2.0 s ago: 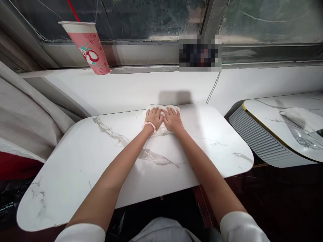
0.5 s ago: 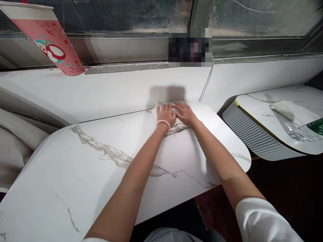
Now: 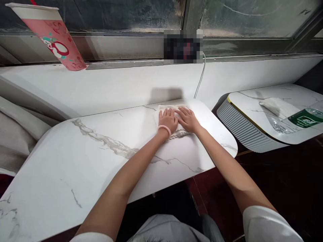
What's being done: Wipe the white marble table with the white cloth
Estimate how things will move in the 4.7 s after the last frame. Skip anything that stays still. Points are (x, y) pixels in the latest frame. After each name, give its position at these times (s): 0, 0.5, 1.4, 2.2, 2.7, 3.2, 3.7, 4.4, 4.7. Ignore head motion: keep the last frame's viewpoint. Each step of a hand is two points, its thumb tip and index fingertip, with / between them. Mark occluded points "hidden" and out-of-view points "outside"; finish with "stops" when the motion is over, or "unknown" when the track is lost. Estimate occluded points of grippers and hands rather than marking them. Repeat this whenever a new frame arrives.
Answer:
white cloth: (175, 121) (194, 153) (192, 110) (214, 143) (199, 136) (174, 112) (169, 118) (179, 160) (171, 160)
left hand: (175, 116)/(174, 110) (199, 151)/(193, 137) (194, 106)/(190, 101) (220, 142)/(212, 129) (201, 134)/(197, 123) (174, 108)/(173, 103) (168, 113)/(167, 107) (184, 157)/(180, 143) (172, 156)/(170, 142)
right hand: (177, 118)/(174, 111) (199, 152)/(193, 138) (196, 106)/(191, 101) (220, 141)/(212, 130) (203, 132)/(196, 125) (177, 107)/(173, 103) (172, 113)/(167, 108) (185, 155)/(178, 141) (175, 154)/(168, 142)

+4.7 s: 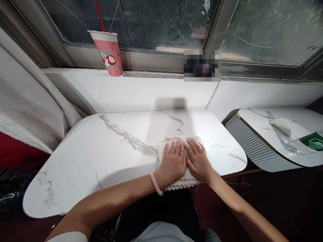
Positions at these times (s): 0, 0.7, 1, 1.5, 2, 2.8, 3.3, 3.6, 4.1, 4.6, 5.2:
white cloth: (183, 161) (164, 120) (163, 124) (164, 161) (149, 162) (144, 118) (132, 127) (128, 153) (99, 172) (109, 132) (96, 130)
left hand: (185, 158)/(183, 145) (163, 115)/(163, 111) (162, 120)/(162, 115) (165, 156)/(163, 144) (150, 157)/(151, 146) (143, 114)/(145, 110) (130, 123)/(133, 118) (126, 148)/(130, 139) (99, 165)/(105, 152) (108, 127)/(113, 121) (93, 126)/(99, 120)
right hand: (187, 156)/(181, 144) (167, 115)/(163, 111) (166, 120)/(162, 115) (168, 154)/(163, 144) (154, 157)/(151, 146) (147, 114)/(145, 111) (135, 124)/(134, 119) (129, 149)/(130, 139) (99, 170)/(102, 154) (109, 129)/(112, 122) (96, 127)/(98, 121)

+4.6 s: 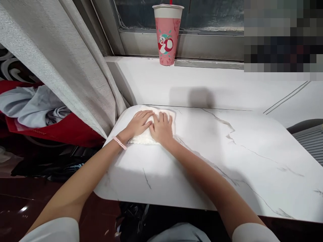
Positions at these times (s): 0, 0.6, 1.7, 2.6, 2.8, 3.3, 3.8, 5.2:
white cloth: (151, 126) (139, 121) (126, 161) (153, 122) (157, 134) (163, 176) (175, 148) (205, 176)
left hand: (151, 121)/(154, 115) (137, 117)/(141, 111) (125, 153)/(130, 141) (151, 116)/(155, 111) (155, 128)/(159, 121) (163, 170)/(164, 153) (176, 143)/(176, 132) (207, 169)/(203, 153)
right hand: (153, 123)/(154, 115) (140, 119)/(141, 112) (126, 157)/(128, 142) (155, 118)/(154, 112) (158, 131)/(158, 122) (167, 175)/(163, 158) (180, 144)/(175, 134) (212, 173)/(204, 156)

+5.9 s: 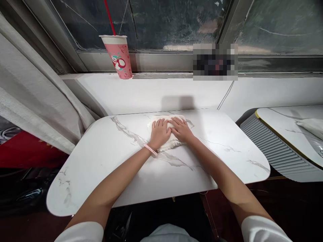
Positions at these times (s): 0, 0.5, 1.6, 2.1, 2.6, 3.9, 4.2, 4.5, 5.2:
white cloth: (169, 132) (173, 123) (196, 160) (186, 126) (197, 122) (238, 158) (232, 145) (220, 128) (219, 122)
left hand: (169, 128)/(168, 121) (172, 119)/(172, 114) (198, 155)/(194, 143) (185, 122)/(184, 116) (198, 116)/(195, 111) (246, 155)/(236, 141) (236, 140)/(229, 130) (223, 124)/(218, 118) (221, 119)/(216, 113)
right hand: (171, 128)/(168, 122) (176, 120)/(172, 115) (200, 156)/(193, 144) (188, 121)/(183, 117) (199, 116)/(196, 111) (244, 152)/(235, 142) (235, 136)/(227, 130) (224, 121)/(217, 118) (221, 117)/(216, 113)

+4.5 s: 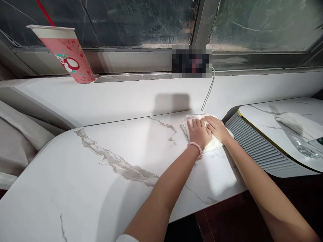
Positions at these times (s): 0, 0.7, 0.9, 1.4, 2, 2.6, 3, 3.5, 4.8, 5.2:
white cloth: (204, 132) (204, 125) (209, 134) (217, 167) (194, 151) (176, 124) (169, 124) (168, 144) (138, 138) (130, 129)
left hand: (207, 127)/(202, 121) (204, 121)/(199, 115) (210, 130)/(204, 122) (220, 164)/(211, 148) (195, 146)/(190, 135) (174, 120)/(173, 115) (167, 121)/(167, 115) (167, 141)/(165, 131) (136, 134)/(138, 125) (128, 123)/(130, 117)
right hand: (207, 124)/(201, 120) (205, 120)/(199, 115) (211, 128)/(204, 122) (220, 160)/(211, 147) (196, 143)/(190, 136) (178, 118)/(173, 114) (171, 119)/(168, 114) (170, 139)/(166, 131) (141, 131)/(139, 126) (133, 122)/(131, 119)

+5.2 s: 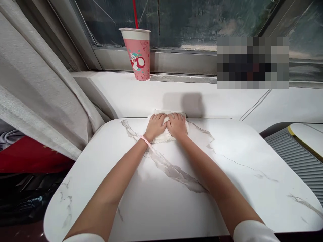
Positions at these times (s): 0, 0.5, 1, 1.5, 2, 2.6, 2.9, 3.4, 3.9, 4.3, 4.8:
white cloth: (167, 127) (160, 142) (131, 199) (124, 163) (128, 131) (125, 128) (111, 148) (98, 214) (129, 151) (150, 139) (160, 206)
left hand: (166, 121)/(167, 115) (158, 138)/(159, 130) (130, 194)/(135, 173) (122, 158)/(128, 146) (124, 123)/(130, 121) (123, 121)/(128, 118) (107, 141)/(115, 134) (94, 207)/(104, 183) (124, 143)/(127, 137) (148, 134)/(150, 128) (160, 199)/(159, 175)
right hand: (171, 121)/(168, 117) (162, 138)/(160, 131) (132, 196)/(133, 175) (124, 160)/(126, 148) (128, 126)/(129, 121) (126, 124)/(128, 119) (109, 146)/(114, 136) (96, 215)/(101, 187) (128, 147)/(126, 138) (152, 136)/(149, 128) (163, 201)/(157, 180)

